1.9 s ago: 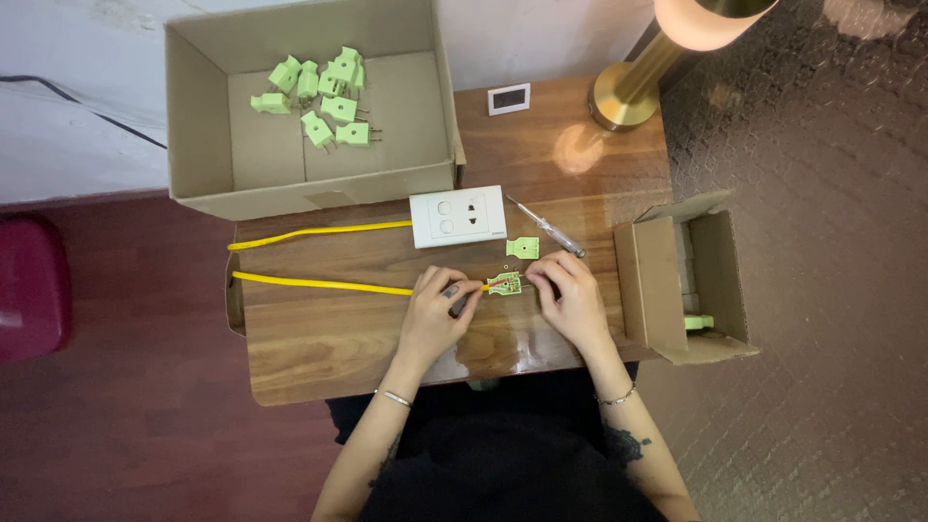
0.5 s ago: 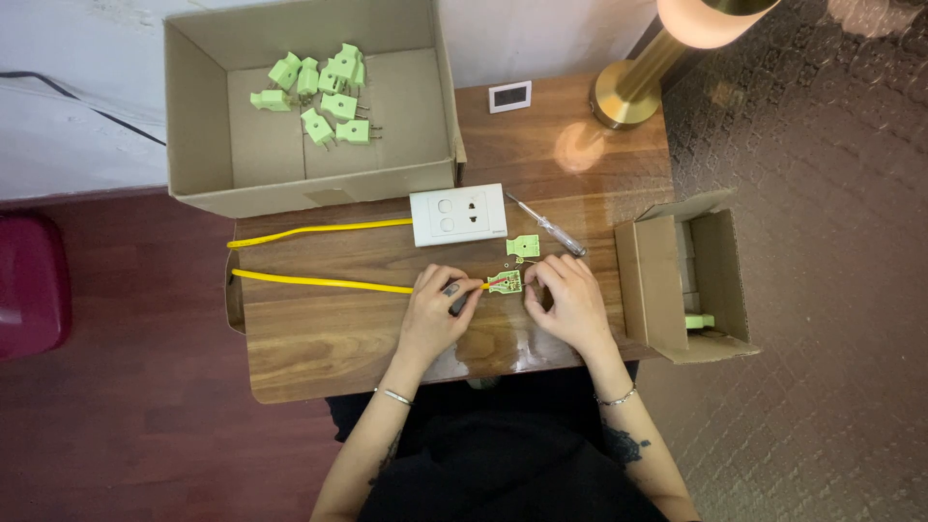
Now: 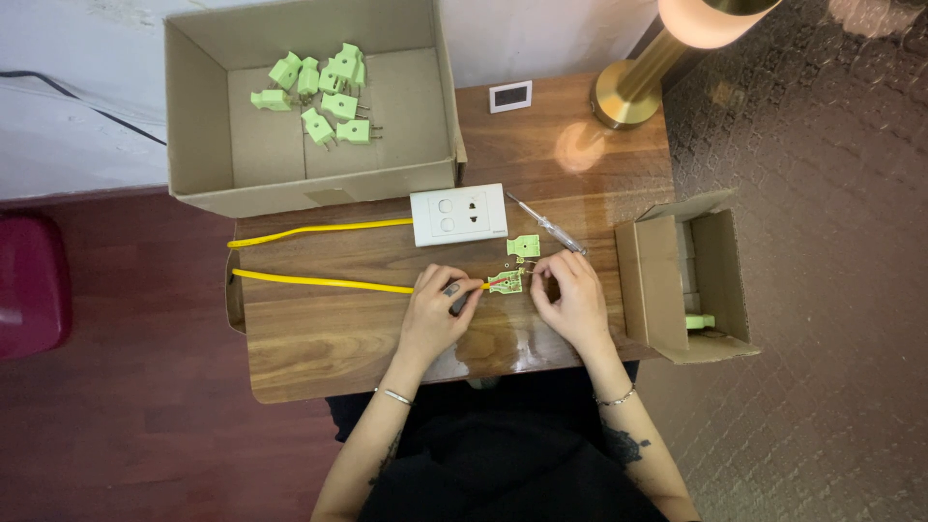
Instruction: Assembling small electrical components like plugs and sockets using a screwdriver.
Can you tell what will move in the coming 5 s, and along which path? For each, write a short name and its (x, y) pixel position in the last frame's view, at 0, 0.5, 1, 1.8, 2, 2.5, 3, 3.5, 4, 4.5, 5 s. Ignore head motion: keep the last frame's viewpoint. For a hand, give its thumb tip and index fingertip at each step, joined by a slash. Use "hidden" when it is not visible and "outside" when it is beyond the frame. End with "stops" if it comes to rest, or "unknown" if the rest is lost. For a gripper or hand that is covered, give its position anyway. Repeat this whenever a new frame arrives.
left hand: (478, 292)/(480, 289) (477, 292)/(480, 288) (476, 294)/(479, 289) (461, 253)/(462, 254) (453, 256)/(456, 255) (486, 280)/(487, 271) (503, 293)/(502, 273) stops
right hand: (536, 278)/(536, 277) (537, 279)/(534, 274) (515, 293)/(517, 272) (513, 293)/(516, 272) (513, 293)/(516, 273) (512, 293)/(515, 274) (530, 279)/(529, 270) (533, 278)/(531, 274) (531, 277)/(530, 276) (524, 286)/(525, 283) (523, 284)/(523, 281)

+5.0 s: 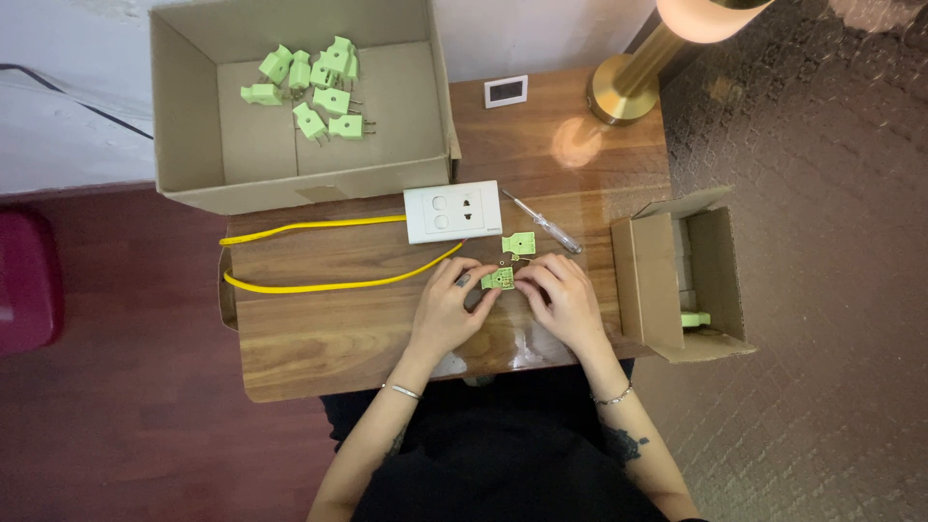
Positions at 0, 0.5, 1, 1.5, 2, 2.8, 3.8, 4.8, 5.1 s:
green plug cover half: (519, 244) (519, 244) (519, 244) (518, 244) (522, 246) (524, 247) (498, 279) stops
right hand: (518, 282)/(518, 279) (533, 264)/(532, 264) (522, 273)/(523, 274) (530, 257)/(522, 245) (535, 253)/(525, 240) (525, 262)/(533, 237) (504, 292)/(500, 270) (512, 292)/(511, 283) (512, 292)/(510, 282)

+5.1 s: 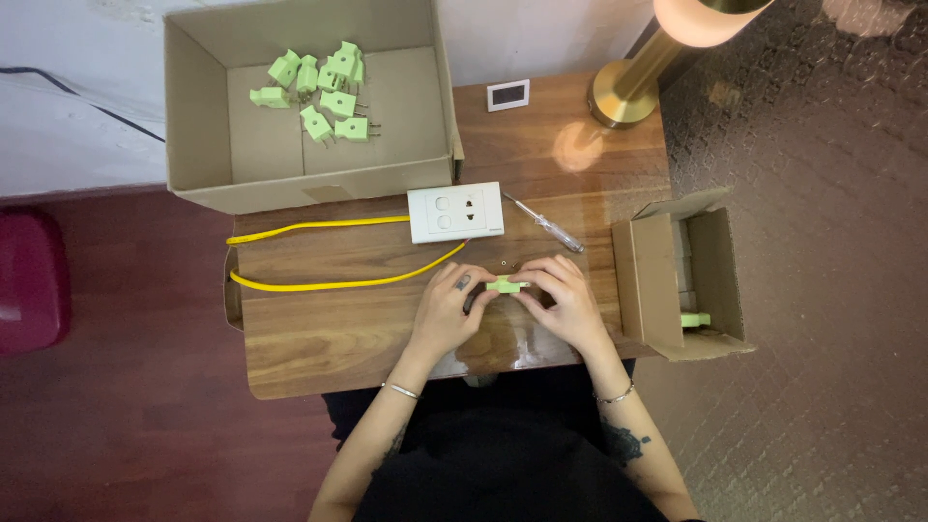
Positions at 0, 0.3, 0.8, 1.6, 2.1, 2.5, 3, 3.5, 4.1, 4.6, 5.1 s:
left hand: (496, 292)/(494, 283) (499, 294)/(497, 288) (497, 301)/(496, 291) (487, 278)/(500, 273) (477, 281)/(480, 278) (479, 277)/(478, 276) (501, 287)/(498, 285) (502, 293)/(497, 285) (496, 297)/(499, 285) (488, 294)/(500, 285) (488, 289)/(494, 268)
right hand: (514, 291)/(512, 281) (516, 294)/(514, 287) (510, 296)/(511, 278) (509, 298)/(509, 277) (509, 297)/(509, 276) (509, 294)/(510, 274) (512, 293)/(509, 273) (512, 293)/(511, 273) (512, 296)/(510, 274) (510, 295)/(510, 272) (526, 275)/(522, 258)

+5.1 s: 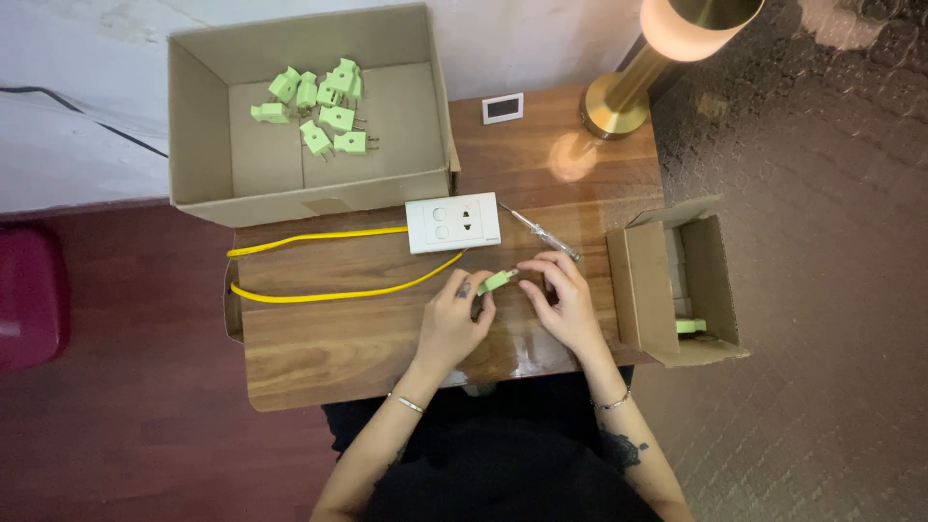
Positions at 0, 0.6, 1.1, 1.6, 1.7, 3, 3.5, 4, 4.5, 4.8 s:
green plug base half: (496, 281) (494, 269) (493, 269) (490, 269) (490, 271) (487, 262) stops
green plug cover half: (496, 280) (494, 269) (493, 269) (490, 269) (490, 269) (487, 262) stops
clear-handled screwdriver: (541, 233) (541, 233) (541, 233) (541, 233) (541, 233) (547, 251) (528, 295) stops
left hand: (486, 298)/(491, 277) (488, 284)/(488, 271) (486, 283)/(487, 271) (487, 284)/(489, 272) (487, 285)/(488, 273) (483, 278)/(481, 264) stops
right hand: (523, 283)/(518, 267) (510, 276)/(511, 274) (514, 272)/(508, 277) (501, 273)/(499, 276) (501, 273)/(498, 276) (552, 268)/(558, 260) (538, 308)/(536, 301) stops

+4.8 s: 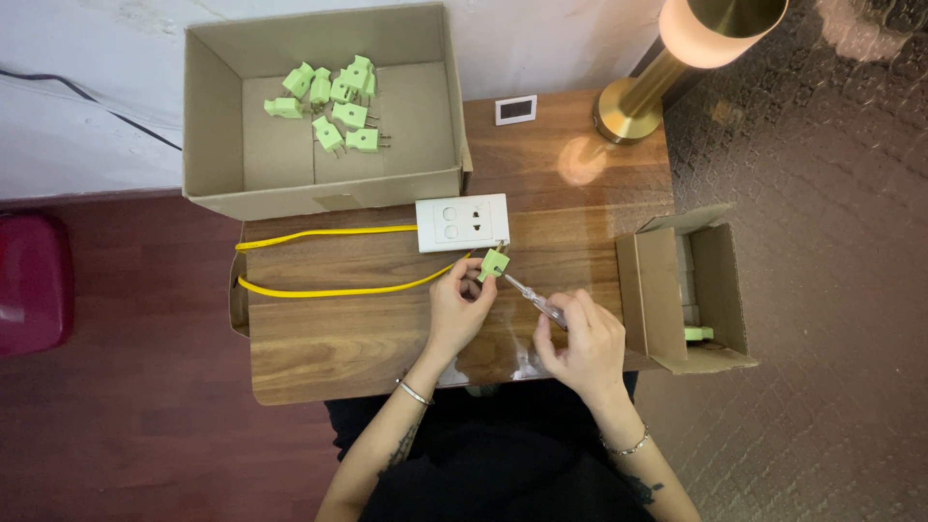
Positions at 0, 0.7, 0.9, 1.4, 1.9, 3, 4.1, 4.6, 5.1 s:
right hand: (546, 315)/(547, 306) (537, 312)/(539, 294) (538, 312)/(539, 295) (540, 309)/(543, 286) (534, 307)/(539, 300) (547, 306)/(539, 282) (544, 306)/(541, 285) (542, 296)/(540, 284) (539, 301)/(538, 290)

